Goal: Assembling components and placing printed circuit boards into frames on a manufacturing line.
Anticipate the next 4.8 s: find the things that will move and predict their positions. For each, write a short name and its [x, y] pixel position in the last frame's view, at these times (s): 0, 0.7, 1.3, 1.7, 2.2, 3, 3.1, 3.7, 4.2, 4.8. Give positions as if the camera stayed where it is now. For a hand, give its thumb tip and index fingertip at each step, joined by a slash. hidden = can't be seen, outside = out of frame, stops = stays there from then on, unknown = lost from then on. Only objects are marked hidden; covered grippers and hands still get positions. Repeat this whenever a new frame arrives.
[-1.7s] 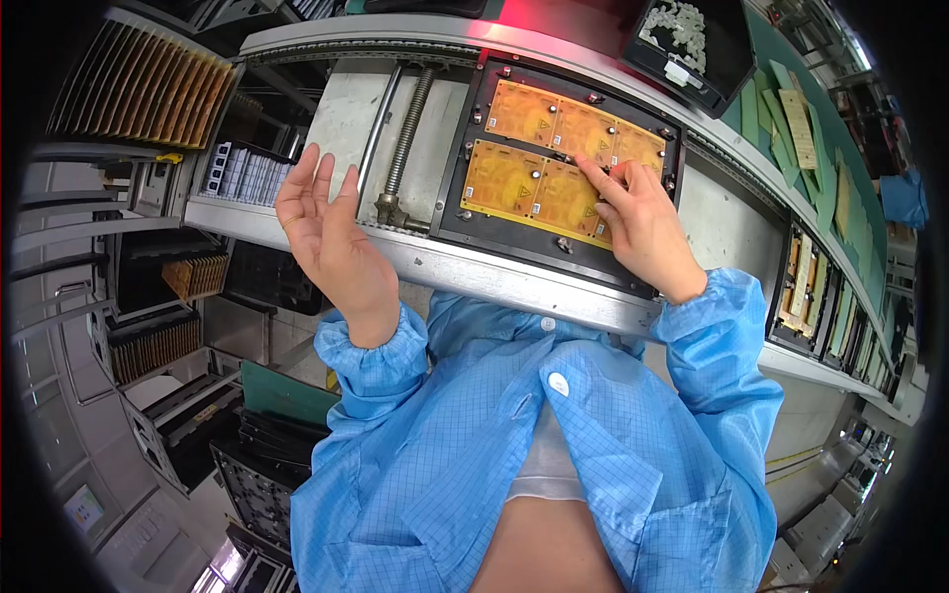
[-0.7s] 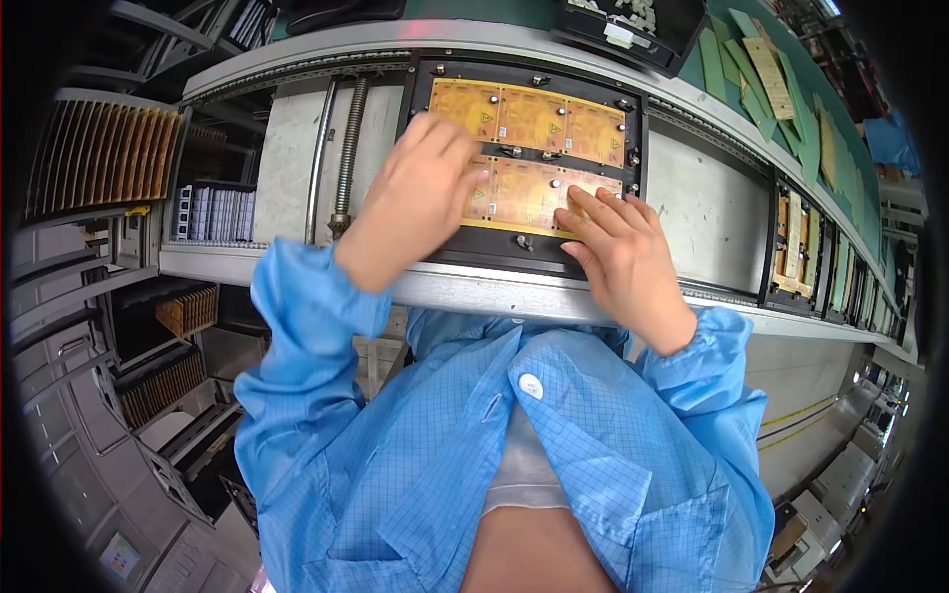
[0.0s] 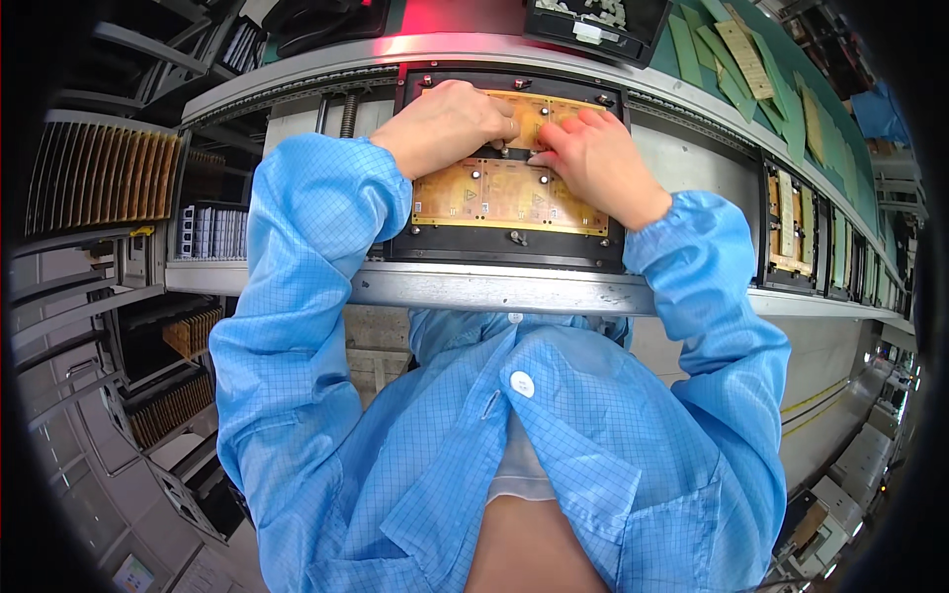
left hand: [488, 135]/[497, 134] [398, 242]/[409, 224] [406, 229]/[424, 219] [417, 239]/[427, 216] [414, 188]/[419, 166] [426, 140]/[416, 125] [425, 140]/[420, 127] [440, 138]/[386, 100] [449, 138]/[398, 103] [446, 135]/[401, 105]
right hand: [543, 153]/[561, 147] [626, 254]/[620, 230] [622, 237]/[614, 225] [541, 254]/[544, 234] [542, 233]/[521, 205] [544, 232]/[522, 201] [544, 232]/[523, 201] [534, 94]/[556, 84] [588, 65]/[610, 83] [606, 104]/[629, 108]

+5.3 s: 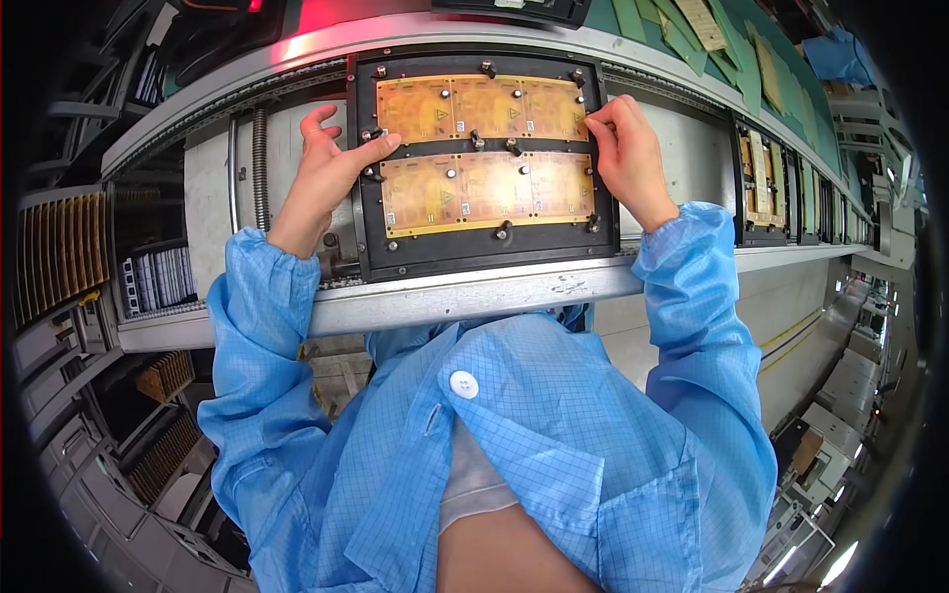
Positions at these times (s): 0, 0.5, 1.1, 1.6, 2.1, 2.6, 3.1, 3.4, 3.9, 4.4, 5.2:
black carrier frame with yellow circuit boards: [483, 154] [483, 154] [471, 151] [430, 168] [442, 156] [426, 152] stops
small white connector: hidden hidden hidden hidden hidden hidden hidden hidden [384, 89] [412, 83] [423, 81]
small white connector: hidden hidden hidden hidden hidden hidden hidden [434, 185] [471, 187] [509, 86] [481, 71]
left hand: [394, 138]/[330, 109] [397, 139]/[339, 114] [504, 5]/outside outside outside [480, 120]/[479, 113] [386, 170]/[386, 157] [410, 215]/[402, 196] [383, 91]/[388, 80] [404, 86]/[407, 79] [413, 120]/[418, 106]
right hand: [596, 120]/[597, 119] [600, 168]/[597, 162] [589, 199]/[592, 164] [533, 199]/[526, 178] [526, 188]/[519, 185] [570, 183]/[550, 172] [542, 184]/[534, 167] [459, 185]/[453, 167] [492, 183]/[491, 177] [533, 100]/[523, 95] [498, 79]/[488, 70]

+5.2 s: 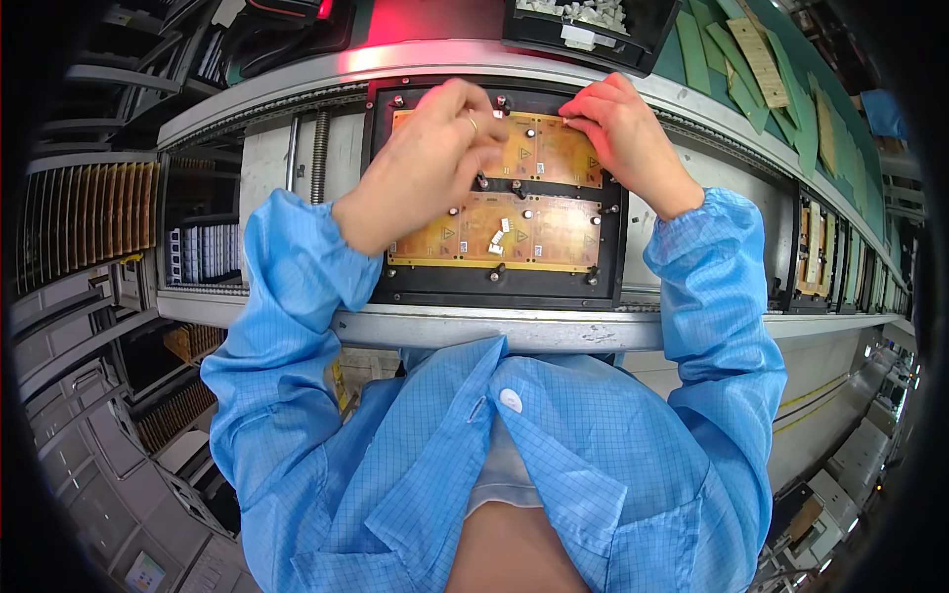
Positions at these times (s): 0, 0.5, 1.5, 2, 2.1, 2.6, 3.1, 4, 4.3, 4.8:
small white connector: [566, 119] [566, 121] [582, 132] stops
small white connector: hidden [514, 233] [505, 197] [506, 194] [503, 196] [516, 199] stops
small white connector: hidden hidden hidden hidden hidden [587, 146] [580, 199] hidden hidden hidden
small white connector: hidden hidden [498, 234] [498, 234] [498, 234] [502, 235] [439, 173] [463, 112] [465, 114] [470, 114]
small white connector: [495, 248] [495, 248] [495, 248] [495, 248] [495, 248] [495, 248] [495, 248] [533, 222] [537, 201] [502, 166]
left hand: [489, 154]/[496, 139] [508, 233]/[510, 211] [487, 198]/[501, 182] [485, 200]/[498, 185] [480, 202]/[495, 188] [490, 239]/[507, 226] [431, 171]/[433, 161] [449, 110]/[460, 103] [455, 112]/[467, 104] [461, 114]/[474, 101]
right hand: [579, 121]/[569, 109] [581, 122]/[572, 111] [574, 2]/outside [534, 1]/outside outside [588, 151]/[577, 143] [593, 201]/[588, 192] [555, 236]/[543, 221] [561, 213]/[550, 197] [524, 174]/[513, 157]

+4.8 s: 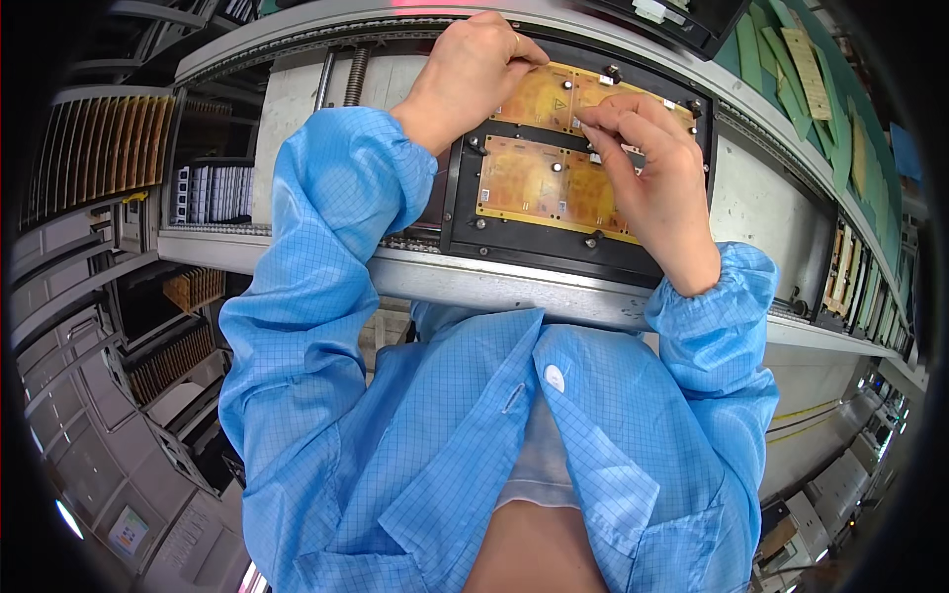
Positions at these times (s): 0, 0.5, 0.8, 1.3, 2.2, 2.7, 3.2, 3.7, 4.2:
black carrier frame with yellow circuit boards: [581, 148] [581, 148] [581, 148] [581, 148] [581, 148] [581, 148] [597, 164] [611, 168] [611, 168]
tan weight strip: [807, 74] [807, 74] [807, 74] [807, 74] [807, 74] [807, 74] [777, 40] [640, 109] [577, 124]
small white connector: [580, 122] [519, 139] [519, 143] [532, 136] [536, 148] [531, 154] [526, 160] hidden hidden
left hand: [526, 63]/[541, 53] [528, 58]/[542, 51] [508, 59]/[528, 48] [530, 69]/[541, 51] [483, 58]/[522, 40] [458, 65]/[458, 52] [471, 115]/[480, 93] [369, 192]/[403, 119] [329, 206]/[336, 169]
right hand: [597, 136]/[588, 115] [536, 146]/[533, 134] [539, 152]/[533, 141] [551, 146]/[542, 136] [557, 155]/[543, 144] [643, 122]/[638, 103] [761, 66]/[785, 55] [626, 149]/[658, 107] [550, 163]/[576, 128]

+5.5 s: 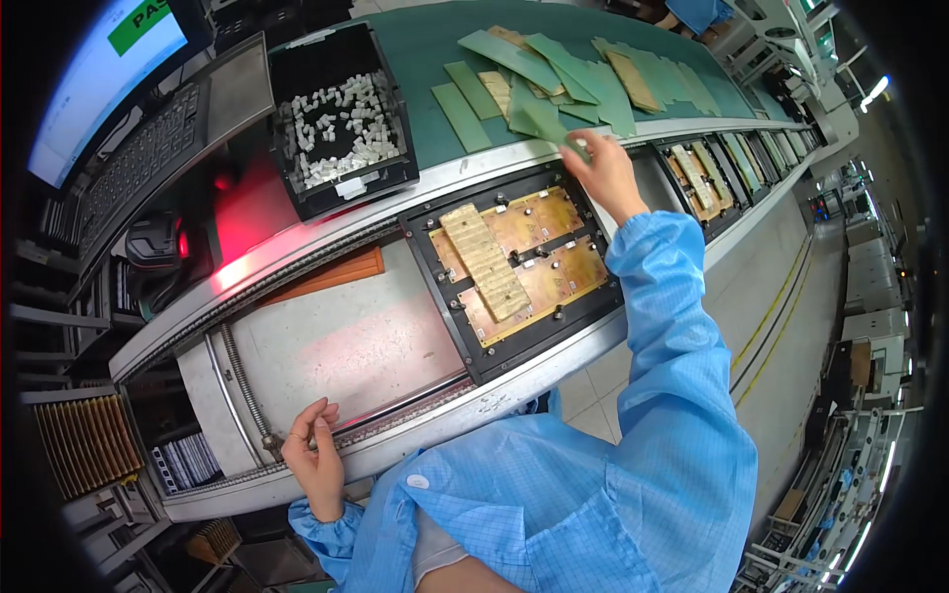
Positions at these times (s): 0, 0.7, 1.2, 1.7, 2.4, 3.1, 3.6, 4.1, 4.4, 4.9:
tan weight strip: hidden hidden hidden hidden hidden [528, 67] [539, 84] [575, 213] [559, 220] [564, 231]
green rectangular sheet: [566, 65] [566, 65] [566, 65] [549, 67] [448, 129] [425, 162] stops
right hand: [565, 150]/[574, 132] [523, 129]/[503, 92] [509, 117]/[511, 81] [549, 84]/[578, 71] [482, 130]/[493, 91] [509, 111]/[487, 88] [550, 108]/[551, 90] [582, 255]/[586, 230] [565, 260]/[567, 236] [483, 374]/[472, 361]

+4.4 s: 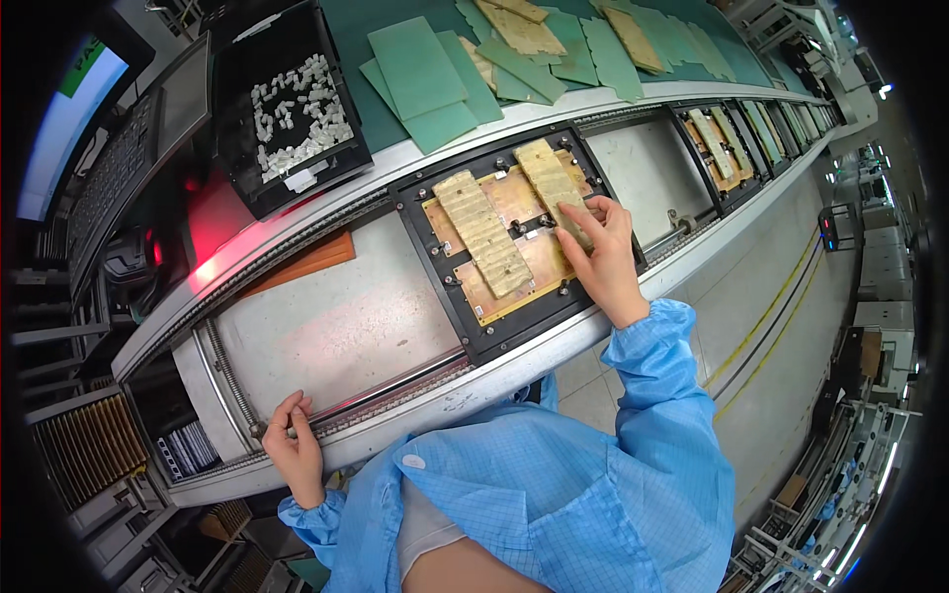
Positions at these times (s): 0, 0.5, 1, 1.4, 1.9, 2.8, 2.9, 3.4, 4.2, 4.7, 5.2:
black carrier frame with yellow circuit boards: [517, 231] [517, 231] [528, 215] [566, 202] stops
empty black carrier frame: hidden hidden hidden hidden outside outside outside outside [178, 391] [198, 322] [247, 356]
left hand: [294, 408]/[298, 393] [292, 401]/[295, 386] [281, 399]/[285, 386] [251, 408]/[256, 396] [208, 477]/[176, 474] outside outside outside [196, 511]/[177, 498] [180, 400]/[166, 385] [201, 401]/[199, 377]
right hand: [565, 235]/[567, 207] [466, 371]/[453, 356] [413, 359]/[409, 325] [437, 313]/[449, 289] [298, 384]/[280, 363] [285, 359]/[273, 353] [287, 363]/[277, 358] [285, 414]/[274, 409] [229, 321]/[219, 302] [272, 275]/[270, 221] [281, 279]/[290, 288]

